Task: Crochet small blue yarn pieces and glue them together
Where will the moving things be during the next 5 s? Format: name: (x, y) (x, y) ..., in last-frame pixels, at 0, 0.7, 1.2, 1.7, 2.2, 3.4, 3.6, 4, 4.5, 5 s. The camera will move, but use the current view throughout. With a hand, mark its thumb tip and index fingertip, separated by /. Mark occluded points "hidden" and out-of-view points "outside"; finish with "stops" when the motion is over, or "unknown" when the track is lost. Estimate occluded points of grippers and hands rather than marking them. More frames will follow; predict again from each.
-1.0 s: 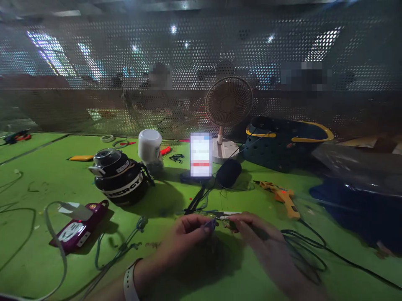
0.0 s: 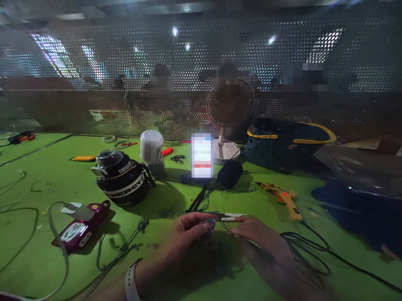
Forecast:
small blue crocheted piece: (210, 224) (212, 227) (214, 227) (210, 224) (216, 232) (219, 236) (219, 237) (219, 234) (217, 234) (216, 230)
green-handled crochet hook: (252, 243) (252, 245) (259, 232) (273, 238) (249, 252) (246, 247) (248, 251) (247, 251) (254, 250) (248, 248)
left hand: (213, 224)/(214, 218) (215, 227)/(215, 224) (217, 232)/(216, 227) (214, 226)/(213, 224) (219, 238)/(218, 236) (222, 241)/(219, 244) (221, 242)/(216, 245) (220, 239)/(216, 241) (221, 238)/(216, 241) (220, 236)/(219, 234)
right hand: (237, 238)/(230, 237) (235, 239)/(227, 238) (243, 217)/(233, 221) (246, 223)/(240, 228) (227, 238)/(219, 227) (230, 239)/(223, 236) (234, 235)/(228, 235) (228, 237)/(222, 237) (231, 248)/(231, 237) (228, 232)/(221, 230)

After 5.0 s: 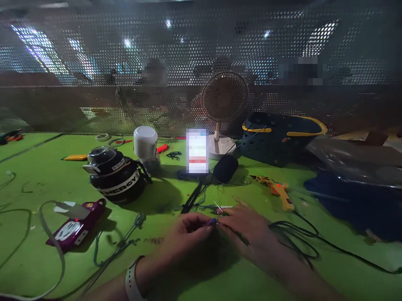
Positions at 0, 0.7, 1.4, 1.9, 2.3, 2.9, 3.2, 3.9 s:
green-handled crochet hook: (242, 237) (258, 222) (255, 235) (257, 237) (256, 239) (245, 237) (238, 240) (220, 249)
left hand: (215, 227)/(214, 226) (214, 228)/(213, 216) (210, 222)/(209, 211) (211, 226)/(211, 215) (208, 221)/(208, 212) (208, 219)/(207, 212) (209, 222)/(210, 215) (213, 228)/(214, 231)
right hand: (222, 223)/(216, 222) (238, 213)/(233, 209) (235, 229)/(228, 223) (234, 227)/(226, 225) (232, 230)/(225, 228) (230, 235)/(222, 229) (227, 238)/(216, 231) (218, 242)/(212, 232)

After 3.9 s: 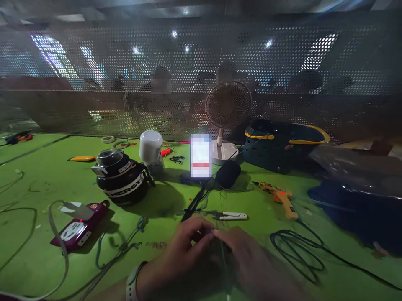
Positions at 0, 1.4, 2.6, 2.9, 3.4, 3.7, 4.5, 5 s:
small blue crocheted piece: hidden hidden (213, 230) (211, 225) (206, 217) (207, 216) (210, 225) (207, 216)
green-handled crochet hook: (224, 255) (213, 291) (215, 244) (218, 239) (218, 232) (220, 232) (241, 225) (241, 227)
left hand: (216, 233)/(217, 237) (224, 246)/(219, 253) (213, 227)/(213, 233) (212, 226)/(212, 230) (207, 217)/(207, 221) (208, 216)/(208, 219) (211, 223)/(208, 232) (208, 214)/(207, 208)
right hand: (222, 248)/(215, 237) (231, 230)/(239, 243) (217, 254)/(209, 251) (219, 253)/(217, 252) (229, 245)/(215, 237) (232, 248)/(218, 239) (238, 217)/(231, 220) (244, 256)/(229, 256)

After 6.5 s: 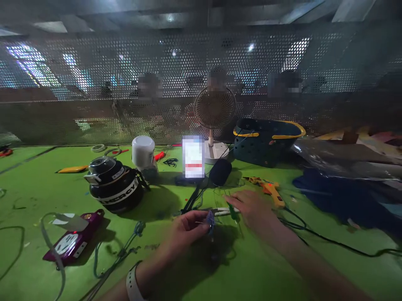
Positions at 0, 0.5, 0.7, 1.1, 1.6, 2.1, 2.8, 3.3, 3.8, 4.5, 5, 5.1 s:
small blue crocheted piece: (210, 220) (209, 228) (209, 227) (211, 226) (205, 216) (198, 210) (199, 211) (202, 214) (206, 220) stops
green-handled crochet hook: (234, 213) (232, 197) stops
white thread snips: (221, 211) (221, 211) (221, 211) (221, 211) (221, 211) (221, 211) (234, 198) (236, 203) (225, 213) (225, 217) stops
left hand: (211, 226)/(210, 215) (211, 221)/(207, 226) (209, 218)/(204, 223) (208, 222)/(210, 219) (206, 216)/(204, 207) (199, 208)/(196, 200) (199, 210)/(197, 199) (203, 214)/(204, 206) (205, 219)/(209, 210) (206, 221)/(210, 211) stops
right hand: (238, 208)/(222, 203) (210, 225)/(217, 236) (211, 224)/(218, 235) (212, 226)/(217, 234) (288, 207)/(283, 207) (265, 204)/(258, 200) (240, 201)/(237, 206) (229, 206)/(228, 203) (223, 218)/(220, 212) (222, 223)/(220, 215) stops

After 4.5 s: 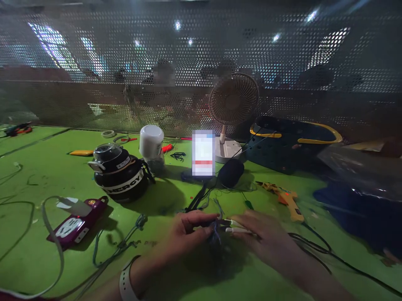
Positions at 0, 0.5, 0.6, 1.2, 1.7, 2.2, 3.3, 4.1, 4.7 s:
small blue crocheted piece: (215, 228) (216, 229) (216, 229) (207, 213) (208, 214) (211, 218) (220, 236) (215, 222) (219, 227)
white thread snips: (236, 227) (236, 228) (236, 228) (239, 228) (235, 224) (233, 225) (261, 215) stops
left hand: (214, 228)/(219, 217) (214, 230)/(219, 217) (214, 231)/(219, 217) (209, 217)/(207, 200) (209, 218)/(207, 203) (212, 221)/(210, 207) (212, 235)/(215, 244) (217, 224)/(214, 232) (216, 223)/(215, 236)
right hand: (232, 233)/(228, 221) (233, 234)/(229, 223) (233, 233)/(229, 223) (234, 233)/(229, 231) (231, 228)/(227, 222) (231, 232)/(228, 224) (222, 215)/(224, 233) (219, 206)/(223, 226) (223, 207)/(228, 225)

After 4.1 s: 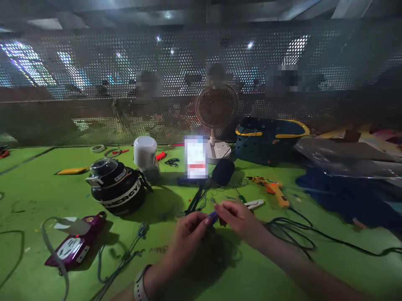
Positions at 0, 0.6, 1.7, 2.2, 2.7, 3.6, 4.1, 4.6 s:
small blue crocheted piece: (213, 217) (217, 221) (217, 218) (214, 213) (214, 214) (218, 217) (217, 225) (216, 227)
left hand: (214, 219)/(213, 228) (214, 218)/(214, 231) (210, 215)/(211, 222) (211, 218)/(210, 222) (205, 218)/(212, 215) (205, 227)/(212, 215) (216, 226)/(215, 230) (216, 226)/(216, 231)
right hand: (215, 203)/(220, 220) (218, 203)/(225, 219) (218, 201)/(228, 218) (215, 220)/(219, 230) (228, 198)/(229, 208) (225, 216)/(224, 224) (223, 228)/(215, 222) (223, 225)/(216, 226)

